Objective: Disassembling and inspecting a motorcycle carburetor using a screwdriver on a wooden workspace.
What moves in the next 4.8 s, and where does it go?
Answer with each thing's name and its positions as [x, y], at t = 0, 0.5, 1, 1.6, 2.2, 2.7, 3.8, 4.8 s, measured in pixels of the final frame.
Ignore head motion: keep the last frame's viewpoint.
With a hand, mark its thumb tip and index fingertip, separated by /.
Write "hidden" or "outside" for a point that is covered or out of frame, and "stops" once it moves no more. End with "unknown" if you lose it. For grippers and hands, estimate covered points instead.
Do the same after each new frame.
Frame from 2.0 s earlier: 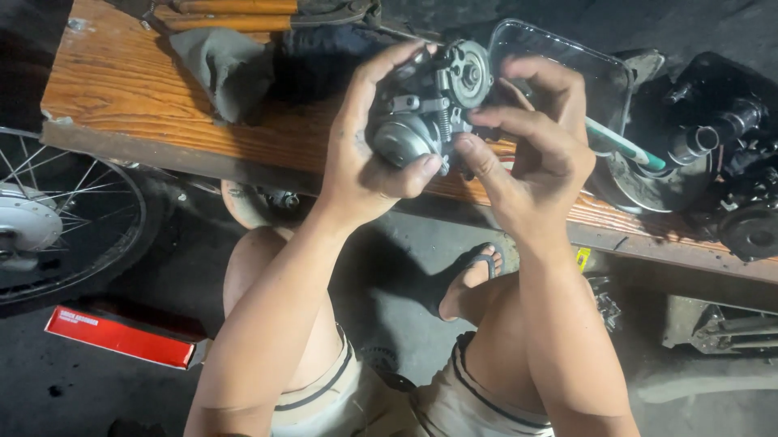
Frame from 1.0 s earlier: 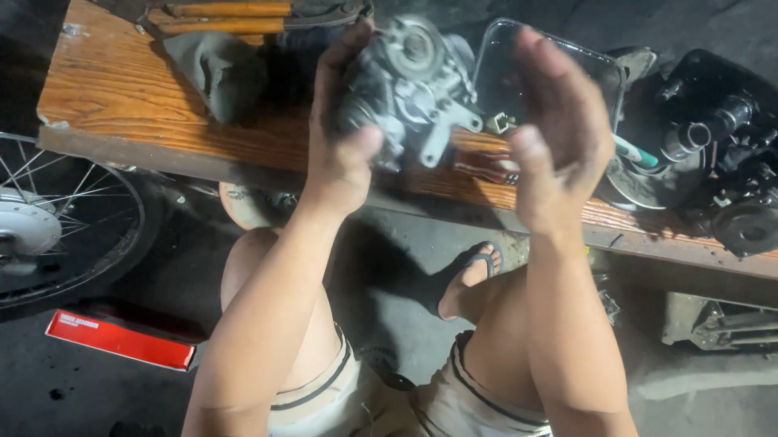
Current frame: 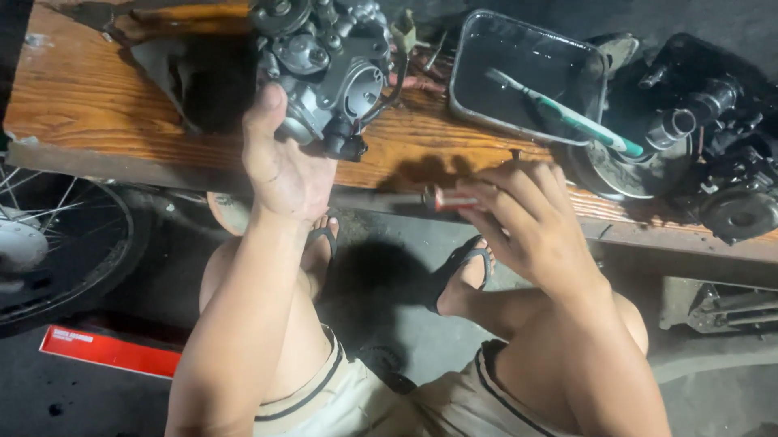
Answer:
silver motorcycle carburetor: [323, 73] [306, 70] [234, 67] [255, 88] [275, 80] [364, 124] [392, 147] [387, 132]
screwdriver with stars-and-stripes handle: [452, 198] [643, 154] [421, 163] [426, 146] [419, 141] [473, 113] [492, 114] [488, 118]
left hand: [274, 97]/[304, 52] [261, 97]/[290, 52] [199, 108]/[206, 52] [203, 107]/[206, 55] [250, 135]/[223, 50] [326, 185]/[314, 47] [388, 208]/[350, 68] [400, 152]/[386, 127]
right hand: [464, 210]/[462, 185] [634, 174]/[640, 150] [414, 179]/[433, 156] [416, 153]/[426, 131] [405, 151]/[414, 121] [474, 107]/[451, 97] [444, 142]/[446, 99] [441, 143]/[442, 101]

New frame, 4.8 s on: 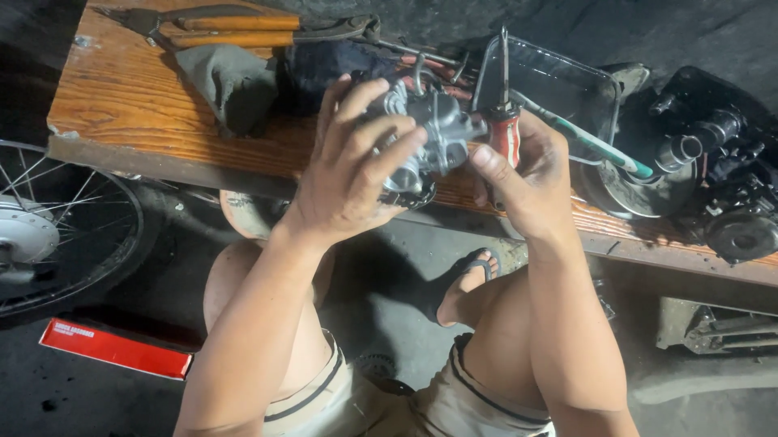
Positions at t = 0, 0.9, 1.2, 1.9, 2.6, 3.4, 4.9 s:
silver motorcycle carburetor: [413, 140] [354, 88] [356, 88] [346, 89] stops
screwdriver with stars-and-stripes handle: [506, 131] [458, 179] [454, 168] [500, 167] stops
green and white toothbrush: [581, 135] [581, 135] [581, 135] [585, 130] [655, 124] [667, 120] [653, 126]
left hand: [425, 159]/[421, 135] [387, 134]/[349, 63] [397, 130]/[348, 52] [412, 147]/[366, 92] [526, 94]/[510, 104] [536, 120]/[560, 115] [608, 96]/[630, 61]
right hand: [473, 153]/[475, 113] [453, 188]/[467, 168] [451, 182]/[457, 156] [587, 147]/[593, 127] [716, 132]/[707, 142] [721, 131]/[706, 136] [697, 129]/[695, 134]

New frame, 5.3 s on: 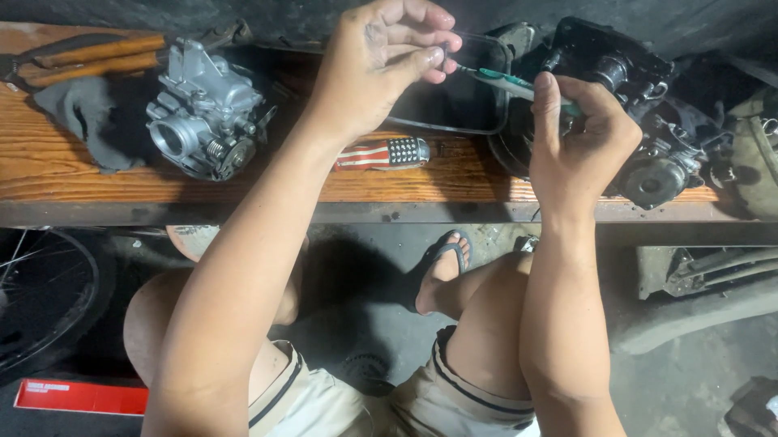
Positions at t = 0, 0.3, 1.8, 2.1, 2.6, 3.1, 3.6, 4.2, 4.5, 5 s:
green and white toothbrush: [506, 83] [509, 82] [503, 85] [509, 84] [530, 83] [558, 81] [545, 87] [546, 84] [557, 83] [548, 85]
left hand: [443, 61]/[445, 25] [418, 57]/[431, 46] [402, 86]/[403, 91] [412, 90]/[409, 83] [425, 108]/[454, 90] [453, 115]/[470, 114] [416, 81]/[416, 73] [417, 97]/[439, 89] [442, 104]/[487, 90] [438, 71]/[426, 52]
right hand: [544, 76]/[546, 83] [549, 77]/[552, 84] [540, 81]/[543, 87] [546, 80]/[550, 84] [578, 72]/[574, 81] [612, 72]/[604, 78] [595, 75]/[589, 87] [600, 73]/[593, 86] [611, 76]/[603, 83] [600, 78]/[593, 88]

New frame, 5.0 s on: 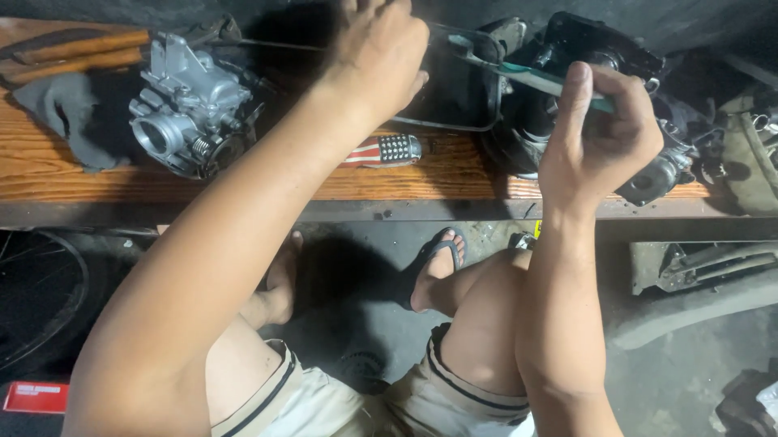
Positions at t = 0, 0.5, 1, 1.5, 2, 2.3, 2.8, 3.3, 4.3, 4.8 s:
silver motorcycle carburetor: [191, 106] [191, 106] [191, 106] [191, 106] [191, 106] [191, 106] [191, 106] [191, 106] [146, 103] [206, 98]
green and white toothbrush: [530, 76] [447, 88] [447, 87] [434, 89] stops
small dark screw: [433, 146] [433, 146] [433, 146] [429, 134] [425, 120] [415, 120] [391, 123] hidden hidden hidden
left hand: [421, 65]/[408, 45] [381, 59]/[387, 73] [400, 74]/[402, 73] [413, 80]/[416, 73] [390, 108]/[394, 94] [377, 133]/[382, 121] [337, 133]/[348, 124] [166, 95]/[98, 47] [102, 126]/[27, 44] [56, 110]/[108, 65]
right hand: [580, 69]/[574, 79] [486, 96]/[492, 81] [486, 112]/[487, 87] [440, 159]/[441, 149] [405, 134]/[419, 122] [393, 141]/[411, 122] [369, 147]/[380, 119] [288, 162]/[286, 142] [270, 161]/[264, 148] [241, 179]/[246, 83]

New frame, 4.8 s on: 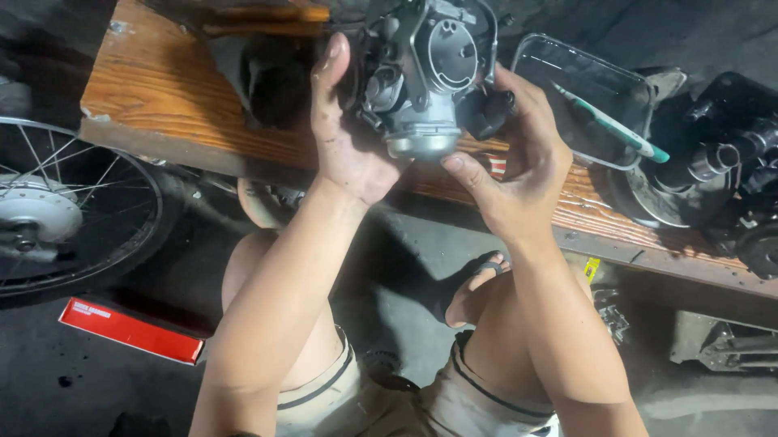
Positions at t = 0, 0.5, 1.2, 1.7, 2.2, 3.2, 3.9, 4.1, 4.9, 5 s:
silver motorcycle carburetor: [425, 75] [464, 69] [462, 80] [462, 80] [420, 66] [403, 77] [401, 76] [403, 74] [416, 78] [416, 76]
screwdriver with stars-and-stripes handle: [492, 165] [492, 165] [492, 165] [492, 165] [490, 167] [485, 169] [514, 161] [507, 156] [525, 145] [529, 136]
left hand: [339, 56]/[391, 26] [387, 67]/outside [388, 97]/[450, 66] [440, 105]/[428, 35] [403, 76]/[373, 22] [428, 137]/[405, 30] [418, 141]/[416, 26] [423, 140]/[414, 26] [425, 141]/[439, 34] [427, 142]/[440, 32]
right hand: [443, 160]/[494, 75] [487, 142]/[510, 94] [441, 168]/[521, 93] [476, 146]/[510, 117] [467, 122]/[458, 120] [489, 185]/[490, 157] [516, 183]/[518, 143] [508, 179]/[510, 140] [532, 164]/[534, 123] [541, 152]/[556, 108]

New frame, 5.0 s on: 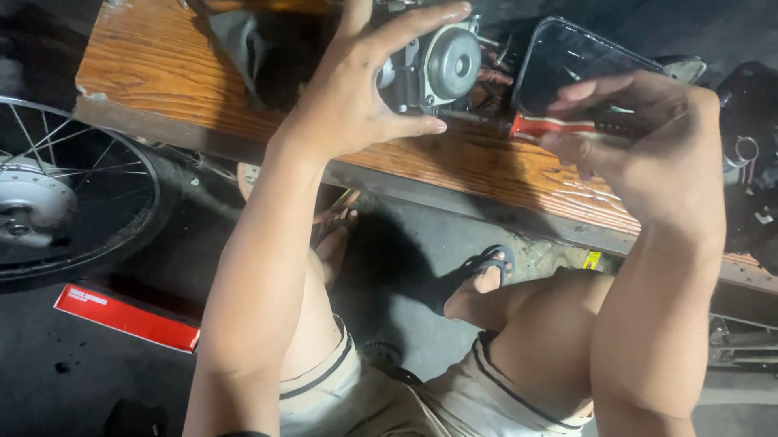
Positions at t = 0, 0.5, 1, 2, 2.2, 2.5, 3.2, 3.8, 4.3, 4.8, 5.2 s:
screwdriver with stars-and-stripes handle: [541, 126] [543, 130] [546, 126] [549, 111] [554, 102] [562, 106] [555, 111] [557, 116] [555, 115] [558, 110] [574, 141]
left hand: [436, 130]/[456, 14] [436, 132]/[463, 18] [435, 129]/[455, 14] [442, 128]/outside [442, 120]/[423, 9] [452, 129]/[459, 22] [445, 124]/[459, 21] [443, 124]/[456, 19] stops
right hand: [554, 143]/[573, 96] [594, 106]/[594, 137] [552, 158]/[592, 119] [626, 110]/[661, 51] [634, 102]/[642, 57] [634, 107]/[647, 49] [643, 101]/[645, 61] [638, 104]/[651, 61] [587, 124]/[640, 59] [589, 135]/[650, 66] [607, 164]/[642, 131]

